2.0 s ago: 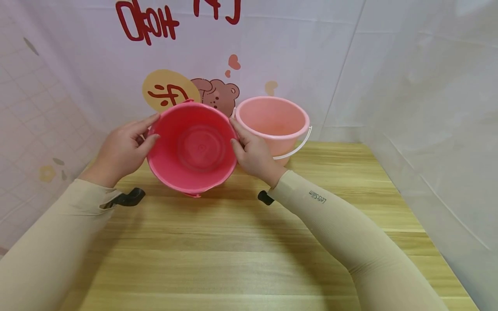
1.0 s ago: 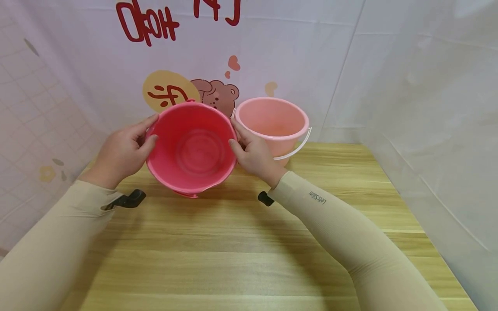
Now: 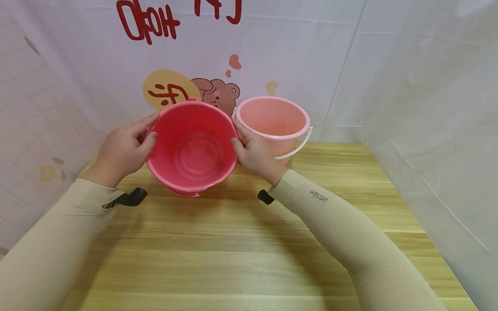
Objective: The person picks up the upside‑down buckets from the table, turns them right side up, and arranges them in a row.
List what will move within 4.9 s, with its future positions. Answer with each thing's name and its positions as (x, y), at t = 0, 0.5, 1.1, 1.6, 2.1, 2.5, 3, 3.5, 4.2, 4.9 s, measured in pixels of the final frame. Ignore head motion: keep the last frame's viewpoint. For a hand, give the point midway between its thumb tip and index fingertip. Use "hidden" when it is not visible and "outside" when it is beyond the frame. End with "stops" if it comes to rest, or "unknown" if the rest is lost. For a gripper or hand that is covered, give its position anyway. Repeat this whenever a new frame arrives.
left hand: (157, 124) (159, 124) (157, 125) (155, 123) (156, 124) (154, 122) (150, 122) (152, 124) (156, 131) (158, 135)
right hand: (230, 127) (231, 127) (231, 127) (230, 130) (232, 129) (229, 131) (223, 140) stops

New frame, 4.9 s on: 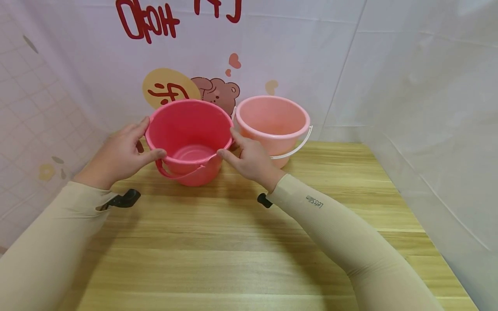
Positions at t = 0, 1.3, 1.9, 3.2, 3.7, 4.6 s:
right hand: (223, 139) (222, 139) (221, 139) (220, 134) (211, 138) (213, 134)

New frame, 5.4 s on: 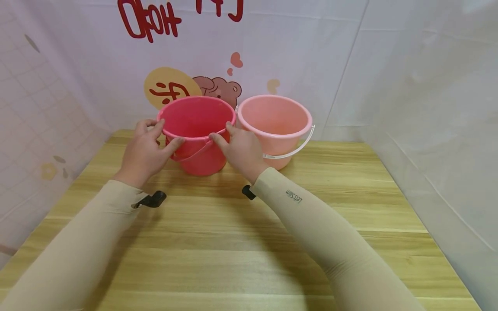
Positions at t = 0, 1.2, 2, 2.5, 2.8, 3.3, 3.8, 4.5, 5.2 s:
left hand: (171, 129) (173, 126) (173, 126) (174, 126) (174, 124) (208, 148) (241, 176) (249, 178) (247, 179)
right hand: (217, 128) (218, 125) (219, 125) (220, 124) (221, 122) (238, 154) (260, 169) (265, 176) unknown

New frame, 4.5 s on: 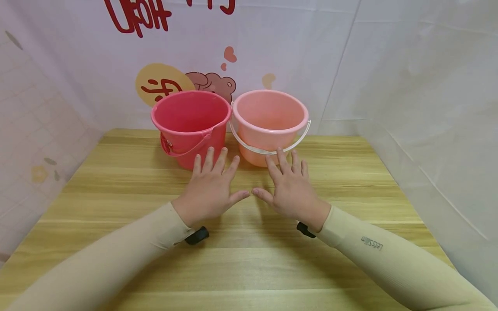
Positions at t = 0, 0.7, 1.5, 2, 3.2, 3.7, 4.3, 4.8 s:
dark pink bucket: (193, 130) (193, 130) (193, 130) (193, 130) (181, 112) (186, 131) (188, 135) (187, 137)
light pink bucket with white handle: (269, 127) (269, 127) (269, 127) (269, 127) (287, 114) (282, 132) (274, 135) (269, 136)

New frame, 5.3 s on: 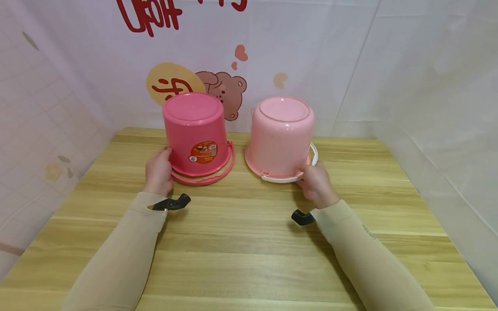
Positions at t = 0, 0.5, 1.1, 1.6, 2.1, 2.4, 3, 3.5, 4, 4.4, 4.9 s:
dark pink bucket: (196, 137) (199, 138) (198, 137) (198, 137) (198, 137) (198, 137) (198, 137) (198, 137) (193, 139) (186, 194) hidden
light pink bucket with white handle: (281, 139) (278, 139) (276, 141) (276, 141) (276, 141) (276, 141) (276, 141) (276, 141) (274, 142) (262, 140) (219, 140)
right hand: (302, 160) (304, 161) (330, 122) unknown

